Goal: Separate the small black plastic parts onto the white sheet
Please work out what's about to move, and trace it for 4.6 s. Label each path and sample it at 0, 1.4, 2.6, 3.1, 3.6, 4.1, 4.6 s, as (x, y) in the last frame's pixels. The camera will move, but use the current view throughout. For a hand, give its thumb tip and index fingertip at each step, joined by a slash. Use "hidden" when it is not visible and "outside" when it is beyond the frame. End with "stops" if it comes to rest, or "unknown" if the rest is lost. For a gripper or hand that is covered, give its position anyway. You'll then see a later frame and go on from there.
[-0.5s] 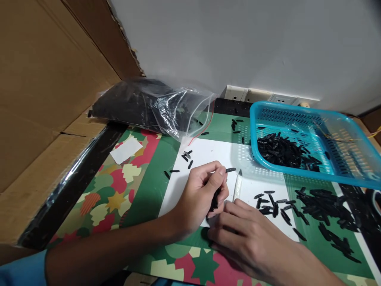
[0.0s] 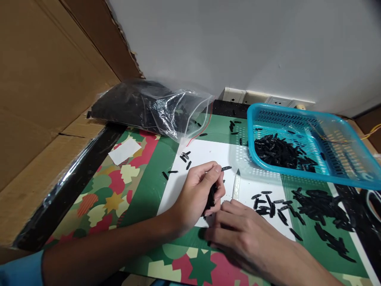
handful of small black plastic parts: (210, 199) (216, 213) (216, 212) (217, 212) (217, 212) (217, 212) (216, 209)
small black plastic part: (226, 168) (240, 188) (238, 189) (241, 190) (242, 191) (242, 191) (275, 174)
left hand: (226, 163)/(220, 186) (237, 178)/(232, 201) (238, 176)/(230, 198) (239, 178)/(230, 200) (239, 180)/(228, 199) (240, 181)/(230, 198) (235, 177)/(232, 197)
right hand: (213, 237)/(208, 241) (248, 192)/(245, 191) (248, 200)/(246, 197) (247, 197)/(253, 181) (247, 197)/(253, 181) (247, 197)/(253, 182) (281, 178)/(287, 170)

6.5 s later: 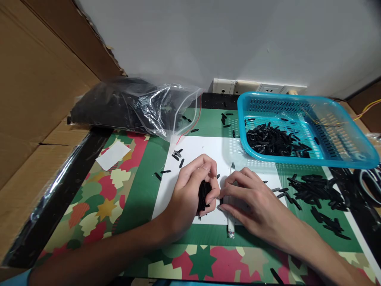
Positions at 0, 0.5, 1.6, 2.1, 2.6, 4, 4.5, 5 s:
handful of small black plastic parts: (204, 196) (210, 207) (204, 204) (205, 204) (205, 204) (208, 206) stops
small black plastic part: (240, 186) (245, 189) (231, 178) (232, 178) (232, 180) (233, 179) (234, 181) (234, 182)
left hand: (214, 161)/(214, 176) (228, 171)/(227, 190) (226, 172)/(222, 185) (225, 172)/(220, 185) (226, 173)/(223, 187) (230, 172)/(222, 188) stops
right hand: (222, 205)/(218, 202) (243, 192)/(248, 198) (240, 180)/(238, 184) (238, 182)/(237, 182) (241, 184)/(239, 186) (241, 182)/(238, 172) (237, 186)/(232, 181) (240, 186)/(237, 184)

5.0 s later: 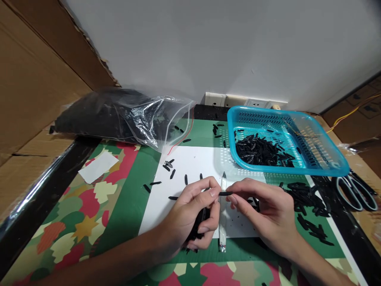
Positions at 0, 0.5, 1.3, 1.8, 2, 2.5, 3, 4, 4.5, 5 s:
handful of small black plastic parts: (199, 222) (198, 222) (199, 222) (206, 233) (207, 233) (203, 221) (202, 223) (200, 218) stops
small black plastic part: hidden hidden hidden hidden hidden (225, 197) (226, 191) stops
left hand: (222, 186)/(215, 202) (222, 185)/(213, 201) (218, 178)/(219, 197) (228, 192)/(227, 203) (229, 193)/(227, 199) (223, 181)/(221, 200) (225, 186)/(219, 204) (220, 183)/(216, 199) stops
right hand: (231, 197)/(228, 196) (233, 201)/(227, 201) (260, 176)/(263, 182) (215, 226)/(214, 231) (216, 218)/(215, 225) (231, 192)/(235, 202) (230, 189)/(232, 195) (225, 197)/(227, 194) (223, 199)/(228, 193) (223, 202)/(229, 191)

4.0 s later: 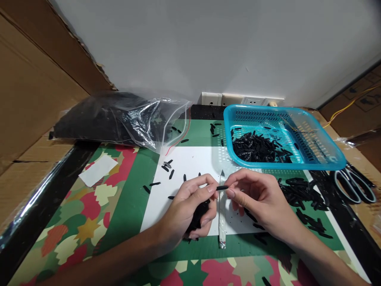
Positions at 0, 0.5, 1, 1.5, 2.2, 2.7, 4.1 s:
left hand: (217, 182)/(214, 197) (217, 181)/(215, 200) (218, 181)/(215, 198) (216, 181)/(215, 199) (217, 181)/(214, 199) (220, 183)/(215, 195) (228, 196)/(219, 190)
right hand: (222, 195)/(225, 192) (220, 197)/(226, 191) (221, 200)/(226, 189) (222, 199)/(227, 192) (222, 202)/(226, 191) (224, 199)/(228, 190) (235, 192)/(234, 196)

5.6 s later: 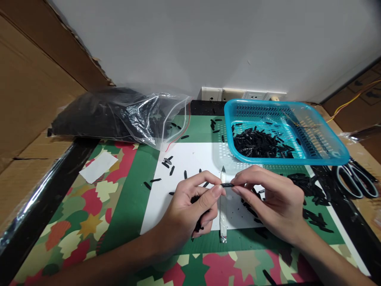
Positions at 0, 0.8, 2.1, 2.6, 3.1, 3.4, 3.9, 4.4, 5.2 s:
handful of small black plastic parts: (197, 210) (200, 218) (200, 208) (201, 208) (203, 208) (203, 208) (203, 208) (205, 220) (205, 222)
small black plastic part: (227, 185) (238, 183) hidden hidden hidden hidden hidden hidden hidden
left hand: (222, 184)/(219, 194) (220, 181)/(221, 199) (227, 188)/(220, 202) (226, 189)/(222, 204) (229, 192)/(224, 203) (230, 194)/(226, 205) (229, 194)/(224, 207) (225, 186)/(224, 198) (217, 178)/(226, 191)
right hand: (236, 189)/(234, 192) (246, 185)/(247, 192) (224, 194)/(228, 200) (225, 200)/(227, 197) (228, 200)/(230, 195) (227, 198)/(232, 197) (229, 198)/(234, 198) (243, 185)/(246, 191) (223, 218)/(210, 218)

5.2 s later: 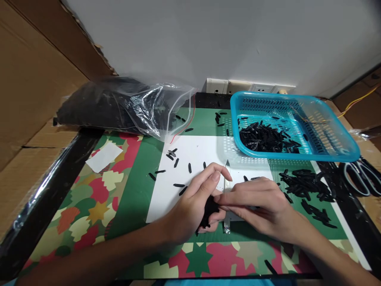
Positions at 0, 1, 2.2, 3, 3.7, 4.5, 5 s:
left hand: (221, 170)/(230, 183) (227, 175)/(223, 195) (222, 174)/(229, 179) (227, 178)/(222, 198) (226, 176)/(219, 195) (225, 179)/(218, 195) (223, 175)/(217, 194)
right hand: (227, 208)/(215, 208) (228, 189)/(235, 189) (224, 204)/(219, 205) (234, 181)/(235, 183) (232, 184)/(235, 186) stops

